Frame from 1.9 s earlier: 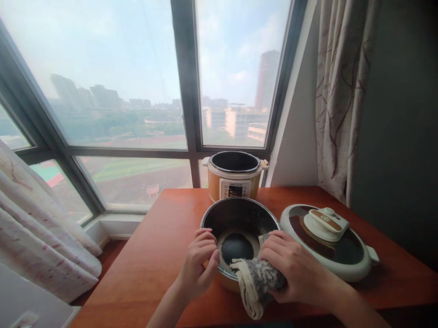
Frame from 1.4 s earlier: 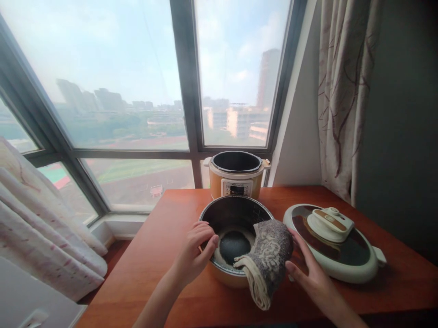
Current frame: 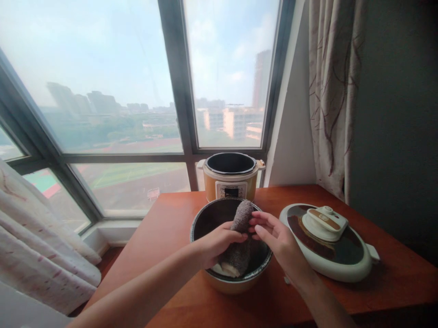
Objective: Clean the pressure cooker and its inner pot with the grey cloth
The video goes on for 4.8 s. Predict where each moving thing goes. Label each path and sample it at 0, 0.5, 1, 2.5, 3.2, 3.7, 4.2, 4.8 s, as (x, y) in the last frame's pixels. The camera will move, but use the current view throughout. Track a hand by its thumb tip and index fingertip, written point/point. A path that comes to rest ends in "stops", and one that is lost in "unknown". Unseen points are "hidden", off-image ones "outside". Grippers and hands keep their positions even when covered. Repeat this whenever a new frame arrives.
grey cloth: (237, 241) (237, 234) hidden (257, 230) (253, 263) (244, 233) (250, 272) (245, 271)
inner pot, black inside and gold outside: (231, 244) (233, 245) (233, 241) (231, 245) (230, 256) (231, 260) (233, 253) (234, 254)
left hand: (251, 241)/(255, 232) (244, 228)/(246, 221) unknown
right hand: (257, 224)/(254, 214) (271, 231)/(268, 222) (272, 227)/(268, 219) (272, 227)/(269, 219) (269, 225)/(269, 218) (267, 225)/(264, 218) (270, 224)/(268, 218) (277, 254)/(278, 239)

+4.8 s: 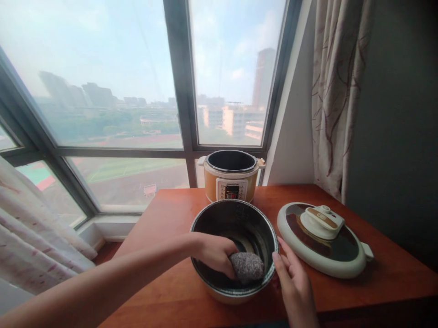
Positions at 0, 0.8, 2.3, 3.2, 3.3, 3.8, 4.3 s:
grey cloth: (245, 267) (251, 272) (247, 272) (257, 256) (261, 248) (263, 242) hidden
left hand: (231, 281)/(233, 279) (223, 276)/(236, 280) (221, 273)/(231, 281) (247, 270)/(246, 267) (254, 263)/(252, 260) (251, 263)/(263, 255) unknown
right hand: (277, 251)/(277, 237) (273, 227)/(273, 215) (275, 232)/(274, 219) (272, 244)/(273, 228) (272, 243)/(273, 228) (275, 241)/(273, 227) (272, 222)/(270, 213)

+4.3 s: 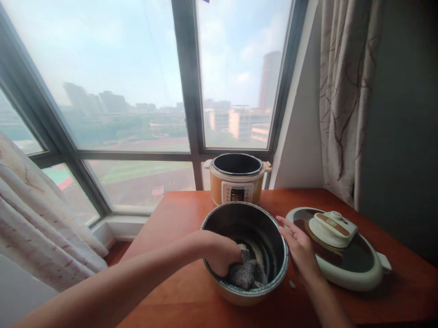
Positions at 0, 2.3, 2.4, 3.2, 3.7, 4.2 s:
grey cloth: hidden (253, 278) (252, 274) (259, 263) (239, 240) (257, 260)
inner pot, black inside and gold outside: (244, 252) (245, 264) (243, 265) (244, 258) stops
right hand: (277, 226)/(275, 217) (286, 247)/(283, 234) stops

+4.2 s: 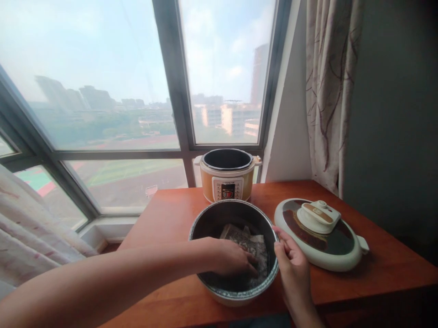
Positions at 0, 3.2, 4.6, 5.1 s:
grey cloth: (248, 251) (243, 256) (231, 265) (219, 245)
left hand: (242, 273)/(260, 284) (238, 264)/(243, 268) (207, 256)/(219, 270) (210, 241)/(209, 249)
right hand: (274, 239)/(273, 227) (272, 240)/(271, 240) (268, 233)/(273, 217) (264, 230)/(261, 216)

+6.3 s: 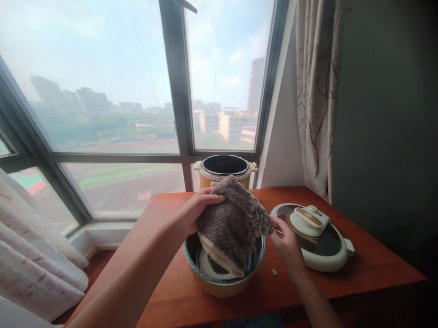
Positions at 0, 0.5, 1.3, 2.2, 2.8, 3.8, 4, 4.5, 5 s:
grey cloth: (231, 223) (255, 220) hidden (267, 206) (202, 222) (192, 194) (193, 198) (210, 230) (210, 227)
inner pot, black inside and gold outside: (224, 251) (224, 251) (217, 248) (200, 234) (193, 239) (204, 243) (204, 239) (203, 234) (206, 235)
left hand: (227, 201)/(232, 195) (241, 195)/(245, 189) (236, 295)/(240, 288) (205, 251)/(204, 235) (207, 261)/(215, 259) (217, 285)/(219, 267) (213, 269)/(220, 264) (210, 252)/(212, 249) unknown
right hand: (266, 224)/(266, 218) (291, 213)/(269, 209) unknown

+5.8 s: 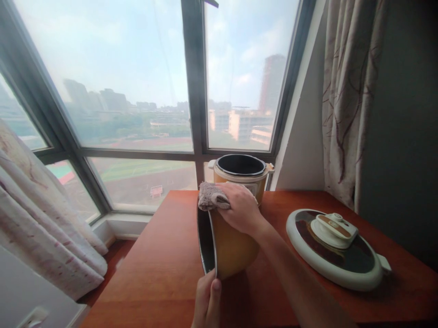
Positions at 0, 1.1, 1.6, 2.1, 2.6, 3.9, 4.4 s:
grey cloth: (216, 196) (231, 224) (213, 199) (227, 223) (236, 249) (229, 213) (238, 252)
inner pot, black inside and gold outside: (228, 239) (228, 242) (228, 239) (228, 237) (225, 227) (227, 237) (225, 224)
left hand: (215, 284)/(219, 269) (214, 268)/(220, 266) unknown
right hand: (218, 202)/(211, 189) (227, 252)/(219, 215) (219, 203)/(212, 201) (227, 257)/(219, 222) (233, 276)/(223, 261) (226, 239)/(216, 209) (236, 292)/(226, 271)

